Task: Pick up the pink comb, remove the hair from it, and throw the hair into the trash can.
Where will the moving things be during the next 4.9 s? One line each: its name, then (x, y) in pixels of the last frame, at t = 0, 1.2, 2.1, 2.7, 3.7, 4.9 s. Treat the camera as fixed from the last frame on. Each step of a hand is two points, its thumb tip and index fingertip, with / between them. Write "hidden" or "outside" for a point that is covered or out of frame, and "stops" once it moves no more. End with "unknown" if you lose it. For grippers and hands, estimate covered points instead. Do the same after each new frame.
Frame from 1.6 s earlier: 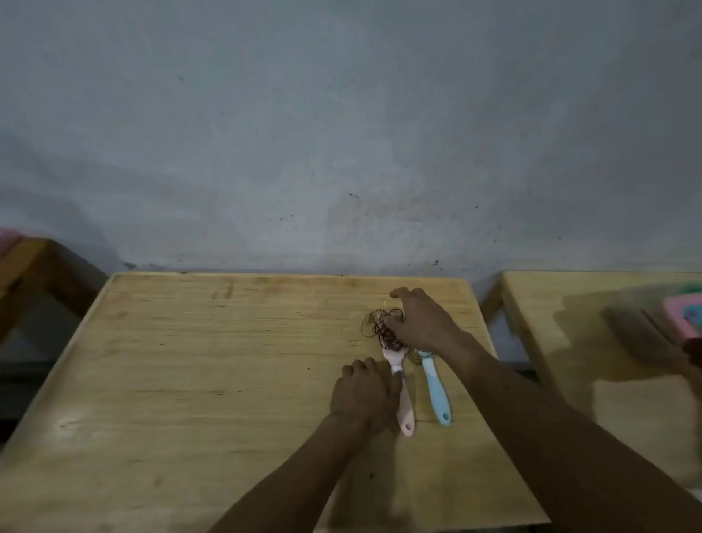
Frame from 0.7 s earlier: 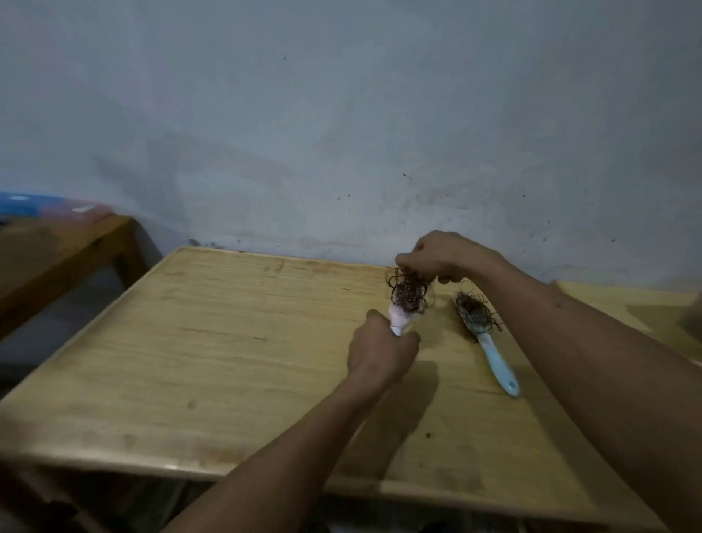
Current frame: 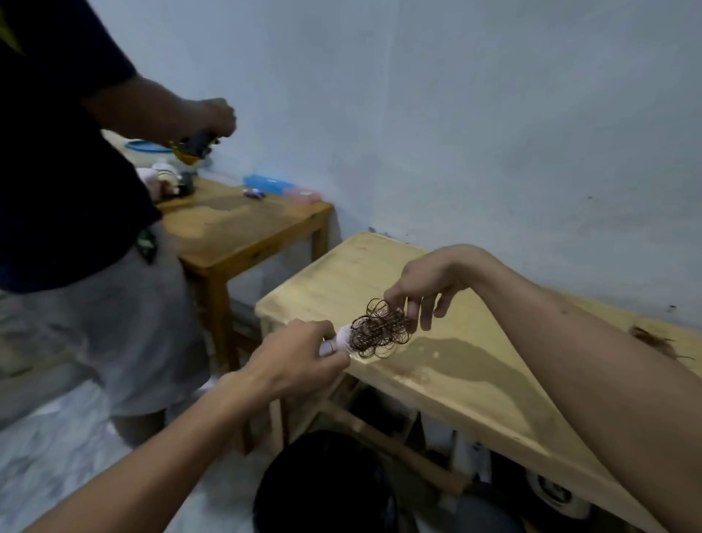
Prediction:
pink hairbrush: (343, 340) (284, 494) (269, 469) (272, 470) (279, 451) (270, 435)
tangle of curly reddish-brown hair: (378, 329) (317, 481) (296, 460) (301, 461) (308, 442) (291, 419)
left hand: (347, 347)/(326, 352) (281, 510)/(265, 510) (268, 478)/(256, 479) (270, 478)/(258, 474) (277, 460)/(264, 464) (285, 432)/(261, 452)
right hand: (390, 308)/(399, 316) (342, 452)/(341, 455) (365, 436)/(367, 425) (333, 448)/(333, 455) (328, 463)/(314, 431) (316, 429)/(316, 442)

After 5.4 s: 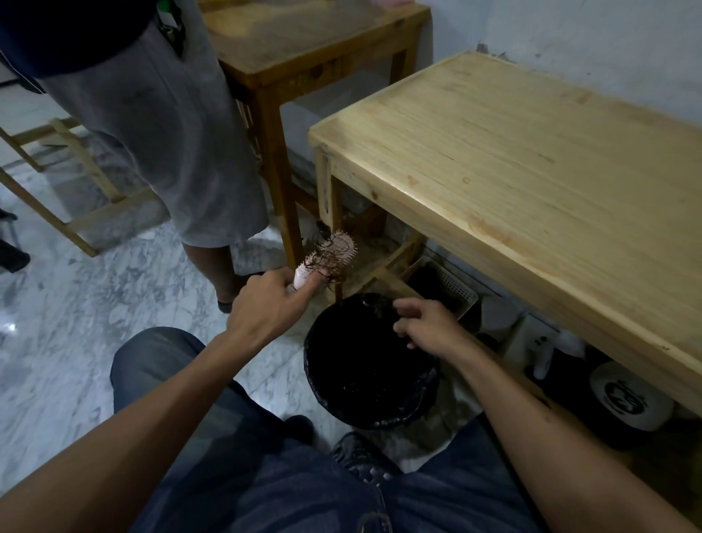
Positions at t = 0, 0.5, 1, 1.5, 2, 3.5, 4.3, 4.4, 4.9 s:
pink hairbrush: (307, 273) (311, 270) (326, 278) (312, 268) (325, 276) (314, 268) (308, 277) (299, 273) (330, 281)
tangle of curly reddish-brown hair: (326, 256) (327, 256) (347, 265) (321, 248) (342, 256) (329, 238) (324, 256) (310, 254) (351, 262)
left hand: (322, 269)/(290, 301) (328, 264)/(297, 301) (338, 274)/(307, 304) (309, 286)/(309, 297) (319, 291)/(318, 292) (310, 284)/(309, 287) (301, 296)/(298, 300) (296, 292)/(295, 300) (323, 296)/(322, 288)
right hand: (395, 323)/(390, 303) (372, 301)/(368, 304) (378, 323)/(375, 287) (385, 306)/(381, 309) (382, 320)/(383, 282) (390, 331)/(392, 343) (382, 294)/(380, 295) (389, 300)/(386, 301) (357, 292)/(364, 271)

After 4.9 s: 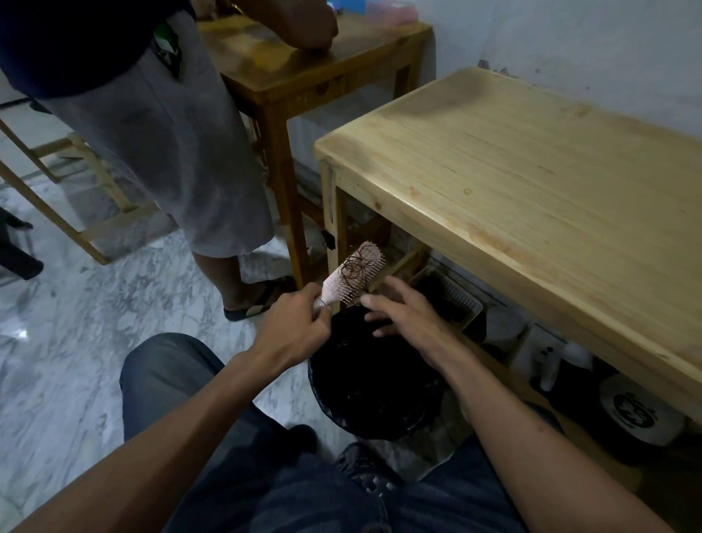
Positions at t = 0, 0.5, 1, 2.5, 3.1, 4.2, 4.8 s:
pink hairbrush: (335, 289) (314, 276) (345, 293) (344, 298) (321, 287) (324, 285) (351, 299)
tangle of curly reddish-brown hair: (355, 270) (327, 250) (364, 273) (366, 283) (344, 256) (351, 252) (388, 269)
left hand: (328, 303)/(327, 296) (310, 291)/(310, 293) (340, 310)/(335, 305) (335, 315)/(334, 309) (315, 305)/(313, 303) (317, 303)/(315, 297) (341, 314)/(341, 304)
right hand: (361, 299)/(368, 279) (395, 325)/(391, 325) (358, 293)/(371, 291) (381, 285)/(384, 287) (405, 303)/(405, 310) (388, 314)/(384, 317) (368, 317)/(366, 288)

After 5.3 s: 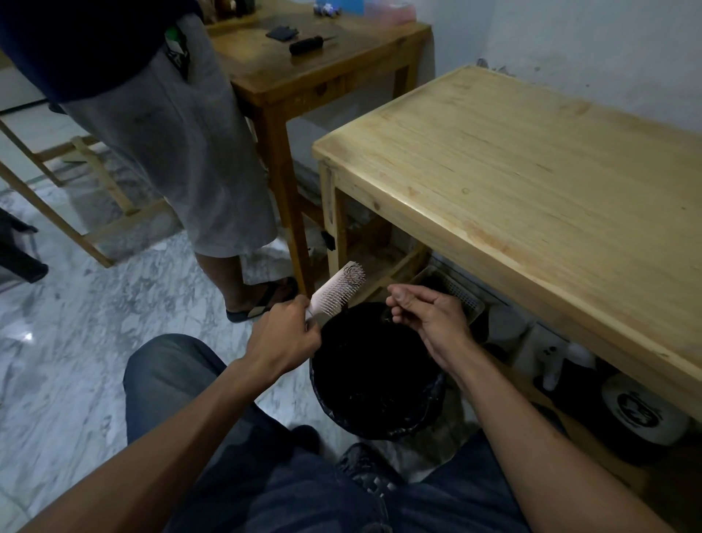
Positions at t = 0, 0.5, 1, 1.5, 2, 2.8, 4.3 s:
pink hairbrush: (325, 300) (340, 303) (328, 307) (320, 297) (344, 294) (328, 281) (524, 133)
tangle of curly reddish-brown hair: (353, 275) (375, 280) (385, 281) hidden hidden hidden hidden
left hand: (314, 317)/(310, 310) (328, 322)/(325, 317) (314, 325)/(311, 319) (310, 314)/(308, 309) (325, 323)/(334, 302) (307, 306)/(308, 287) (510, 155)/(502, 141)
right hand: (393, 295)/(387, 289) (383, 274)/(387, 255) (395, 278)/(392, 274) (398, 327)/(388, 324) (367, 298)/(365, 299) (369, 323)/(379, 300) (579, 94)/(569, 106)

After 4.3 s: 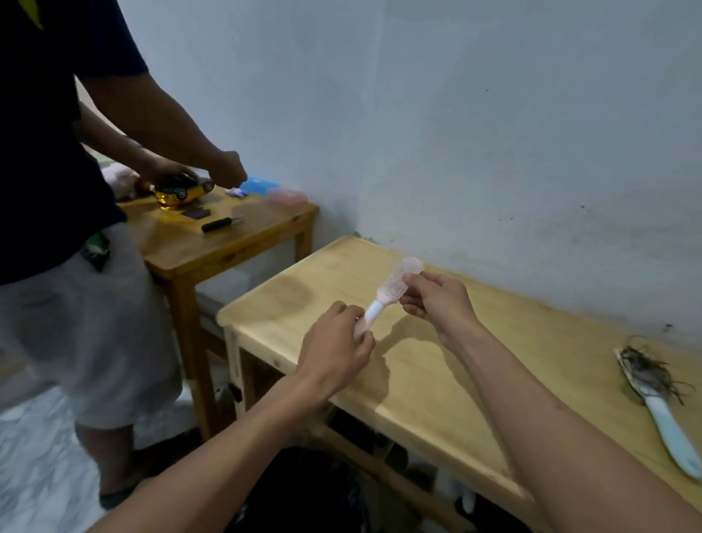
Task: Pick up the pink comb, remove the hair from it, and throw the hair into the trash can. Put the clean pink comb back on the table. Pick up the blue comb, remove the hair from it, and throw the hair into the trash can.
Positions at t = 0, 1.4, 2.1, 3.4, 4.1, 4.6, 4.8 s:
pink hairbrush: (384, 297) (416, 283) (411, 289) stops
light blue hairbrush: (657, 404) hidden outside (206, 427) (223, 475) (251, 463) (262, 465)
tangle of dark hair: (649, 370) hidden (684, 359) (230, 389) (233, 447) (265, 436) (277, 434)
left hand: (370, 325)/(364, 312) (466, 304)/(446, 287) outside/(672, 430) (211, 424)/(221, 459) (215, 489)/(226, 515) (244, 478)/(247, 508) (255, 482)/(261, 504)
right hand: (407, 279)/(405, 283) (498, 267)/(498, 277) (634, 373)/(660, 381) (266, 366)/(267, 359) (319, 486)/(319, 489) (289, 440)/(289, 423) (268, 463)/(266, 440)

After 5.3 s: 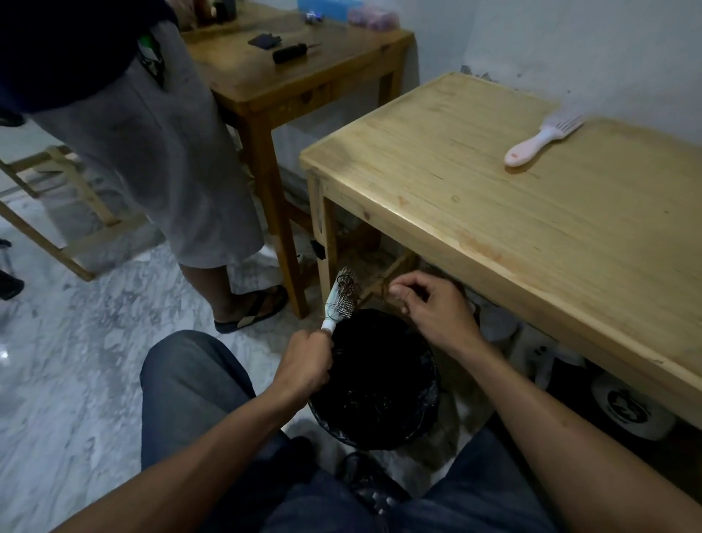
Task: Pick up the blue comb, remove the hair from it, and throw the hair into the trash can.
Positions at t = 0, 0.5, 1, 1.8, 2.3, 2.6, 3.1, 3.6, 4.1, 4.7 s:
light blue hairbrush: (333, 314) (347, 307) (352, 310) (327, 312) (335, 303) (315, 290) (339, 302) (314, 298) (341, 299) (337, 299)
tangle of dark hair: (346, 292) (366, 282) (373, 286) (343, 291) (351, 278) (325, 263) (359, 274) (327, 270) (364, 272) (359, 273)
left hand: (324, 339)/(329, 352) (336, 323)/(344, 340) (342, 320)/(341, 334) (320, 323)/(321, 346) (327, 317)/(333, 335) (312, 311)/(322, 319) (330, 318)/(336, 338) (309, 316)/(319, 330) (332, 315)/(334, 337) (329, 315)/(330, 331)
right hand: (393, 286)/(388, 289) (377, 317)/(376, 276) (357, 303)/(354, 271) (393, 296)/(390, 303) (382, 305)/(382, 311) (396, 341)/(394, 348) (366, 285)/(368, 285) (393, 331)/(392, 341) (358, 307)/(357, 311) (353, 301)/(363, 288)

